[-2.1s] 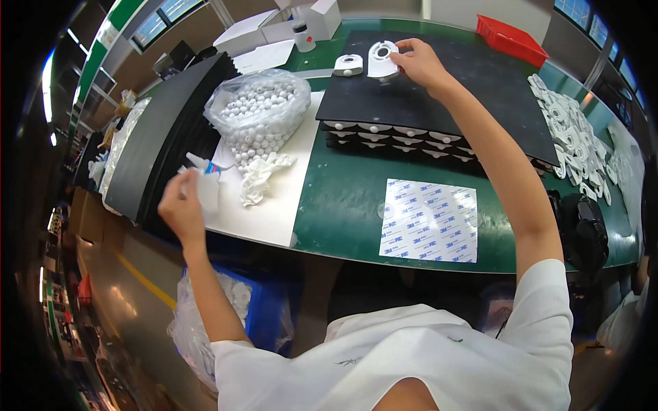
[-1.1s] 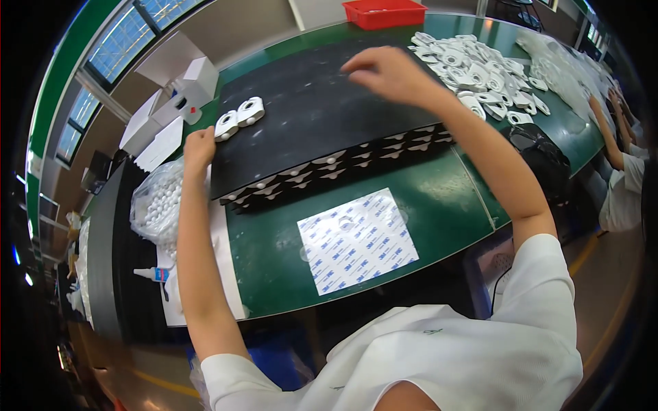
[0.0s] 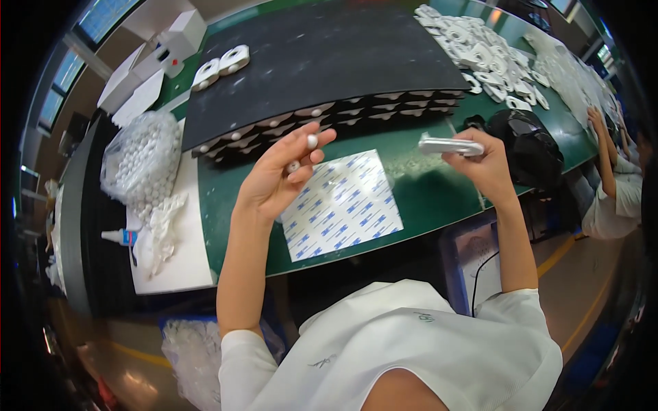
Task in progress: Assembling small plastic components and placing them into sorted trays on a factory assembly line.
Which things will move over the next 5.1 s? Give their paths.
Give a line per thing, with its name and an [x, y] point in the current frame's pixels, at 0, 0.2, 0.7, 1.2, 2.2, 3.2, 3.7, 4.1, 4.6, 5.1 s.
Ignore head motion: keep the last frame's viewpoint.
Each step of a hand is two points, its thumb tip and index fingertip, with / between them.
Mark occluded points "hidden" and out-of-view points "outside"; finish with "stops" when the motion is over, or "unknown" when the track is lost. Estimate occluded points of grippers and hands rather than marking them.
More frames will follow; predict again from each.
white plastic bracket with round hole: [450, 146] [375, 165] [327, 173] [325, 181] [368, 130] [264, 45] stops
white plastic bracket with round hole: hidden hidden hidden hidden hidden hidden hidden hidden [504, 75] [380, 160]
small white plastic ball: [311, 141] [295, 134] [302, 130] [302, 126] [338, 150] [272, 53] hidden hidden hidden hidden
small white plastic ball: [293, 166] [284, 169] hidden hidden hidden [311, 158] [305, 149] [313, 143] [317, 135] [307, 128]
left hand: [301, 138]/[314, 129] [281, 123]/[304, 133] [295, 130]/[303, 121] [296, 130]/[304, 116] [339, 162]/[339, 142] [319, 162]/[321, 128] [292, 130]/[316, 146] [308, 134]/[321, 132] [311, 138]/[319, 125] [302, 133]/[308, 118]
right hand: [447, 156]/[451, 145] [397, 165]/[394, 155] [346, 173]/[343, 165] [348, 176]/[343, 168] [374, 138]/[364, 127] [273, 35]/[278, 35] [419, 11]/[420, 4] [467, 89]/[461, 72] [499, 67]/[491, 59] [386, 173]/[385, 161]

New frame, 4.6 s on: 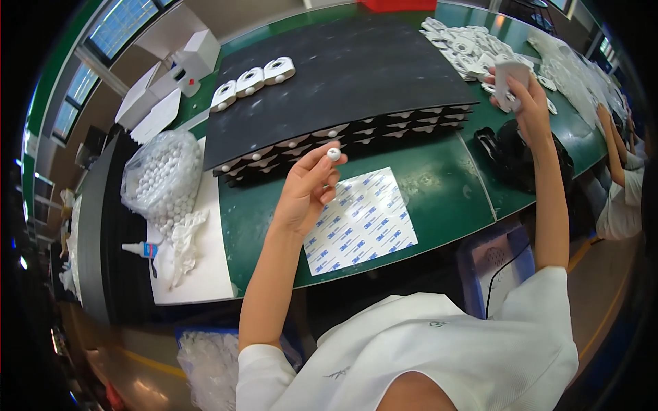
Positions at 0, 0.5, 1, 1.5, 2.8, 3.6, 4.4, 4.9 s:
white plastic bracket with round hole: [510, 84] [386, 182] [346, 189] [344, 196] [379, 169] [314, 56] [307, 61] [307, 61]
small white plastic ball: [333, 154] [324, 147] [321, 145] [321, 144] [360, 189] [321, 66] hidden hidden
left hand: [328, 158]/[334, 145] [319, 153]/[324, 138] [315, 149]/[323, 137] [315, 150]/[322, 136] [355, 194]/[340, 194] [152, 153]/[148, 157] [172, 155]/[166, 158] [116, 180]/[124, 175]
right hand: [504, 78]/[497, 70] [400, 189]/[399, 178] [365, 190]/[359, 182] [364, 193]/[359, 184] [381, 169]/[378, 167] [321, 47]/[325, 47] [466, 64]/[482, 63] [487, 50]/[488, 51]

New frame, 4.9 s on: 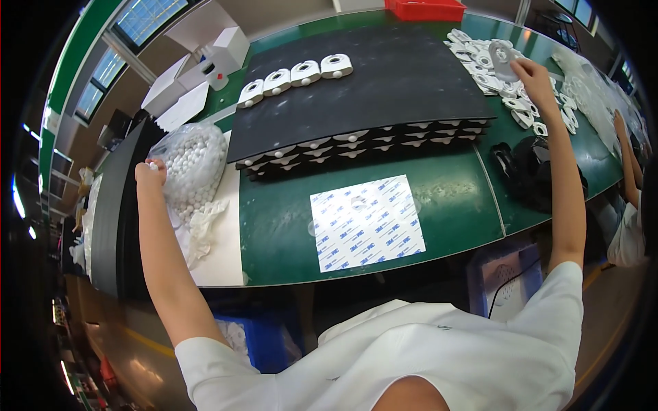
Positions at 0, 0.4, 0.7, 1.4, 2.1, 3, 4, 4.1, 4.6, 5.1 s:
white plastic bracket with round hole: [504, 61] [389, 175] [367, 189] [360, 198] [405, 158] [394, 159] [367, 59] stops
handful of small white balls: [153, 165] [154, 159] [178, 141] [321, 170] [350, 184] [347, 183] [326, 172] [332, 180] [329, 180] [331, 174]
left hand: [142, 159]/[150, 156] [146, 158]/[148, 153] [168, 120]/[181, 118] [321, 140]/[338, 131] [367, 174]/[371, 159] [383, 192]/[365, 187] [349, 159]/[356, 150] [351, 159]/[357, 148] [337, 158]/[343, 156] [329, 148]/[345, 155]
right hand: [512, 66]/[513, 68] [409, 174]/[403, 167] [385, 189]/[382, 182] [382, 195]/[376, 187] [412, 164]/[401, 157] [405, 167]/[395, 157] [380, 48]/[382, 51] [410, 44]/[410, 43] [512, 111]/[521, 105] [522, 95]/[523, 91]

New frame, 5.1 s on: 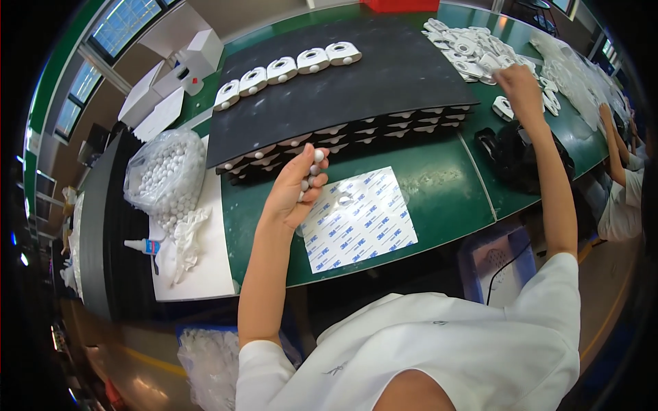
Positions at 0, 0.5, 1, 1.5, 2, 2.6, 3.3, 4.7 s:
white plastic bracket with round hole: [491, 68] [349, 183] [353, 184] [373, 161] [384, 147] [379, 151] [377, 43] [371, 49]
handful of small white balls: [311, 173] [302, 187] [305, 183] [315, 180] [323, 175] [324, 178] [311, 185] [313, 186]
left hand: [308, 146]/[325, 153] [317, 153]/[321, 139] [315, 149]/[321, 139] [328, 152]/[332, 147] [348, 168]/[351, 158] [350, 171]/[345, 172] [320, 154]/[327, 151] [326, 157]/[329, 147]
right hand: [501, 79]/[501, 75] [367, 184]/[362, 178] [371, 183]/[367, 178] [378, 164]/[370, 159] [392, 151]/[381, 143] [385, 155]/[375, 147] [382, 34]/[384, 32] [503, 82]/[503, 75]

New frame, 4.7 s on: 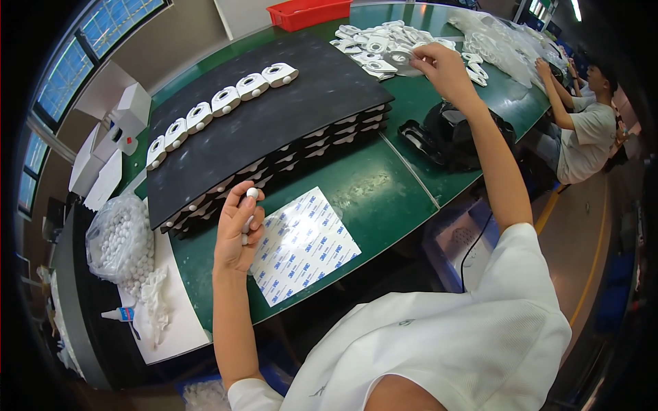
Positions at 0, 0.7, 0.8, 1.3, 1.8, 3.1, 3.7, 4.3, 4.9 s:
white plastic bracket with round hole: [403, 62] [284, 213] [285, 215] [287, 220] [310, 173] [306, 166] [306, 169] [267, 157] [306, 65]
handful of small white balls: [247, 225] [239, 227] [238, 227] [240, 227] [245, 209] [254, 210] [255, 213] [256, 219] [248, 228]
left hand: [251, 195]/[253, 184] [240, 190]/[245, 177] [239, 190]/[244, 179] [243, 191]/[246, 176] [261, 199]/[261, 188] [272, 199]/[276, 192] [274, 200]/[276, 195] [279, 225]/[266, 222] [254, 205]/[254, 198]
right hand: [416, 70]/[416, 62] [295, 211]/[291, 207] [295, 213]/[291, 209] [299, 214]/[293, 208] [310, 182]/[299, 177] [305, 175]/[297, 166] [307, 178]/[298, 164] [285, 158]/[274, 141] [324, 47]/[325, 48]

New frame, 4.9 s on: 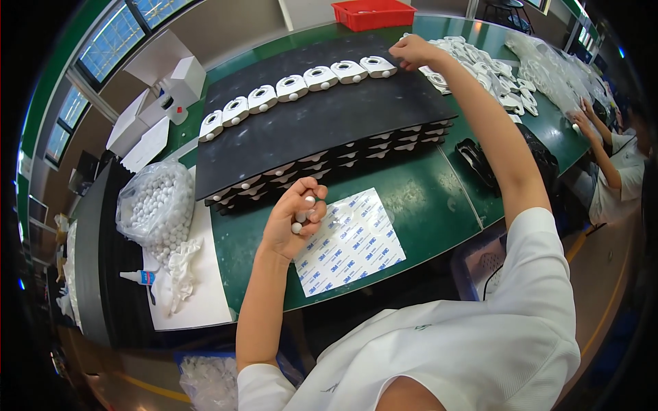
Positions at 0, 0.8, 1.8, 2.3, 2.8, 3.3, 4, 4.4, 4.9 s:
white plastic bracket with round hole: hidden [461, 90] [337, 206] [339, 210] [369, 182] [369, 215] [368, 169] [360, 174] [362, 78]
left hand: [313, 193]/[314, 187] [308, 179]/[315, 185] [296, 174]/[303, 167] [299, 178]/[302, 159] [314, 184]/[320, 174] [327, 195]/[328, 179] [337, 199]/[334, 183] [347, 212]/[333, 188] [328, 195]/[320, 175]
right hand: [395, 52]/[394, 53] [464, 102]/[455, 84] [352, 209]/[347, 200] [352, 211]/[349, 202] [368, 191]/[361, 182] [382, 213]/[385, 209] [369, 177]/[362, 164] [367, 189]/[359, 171] [383, 86]/[379, 69]

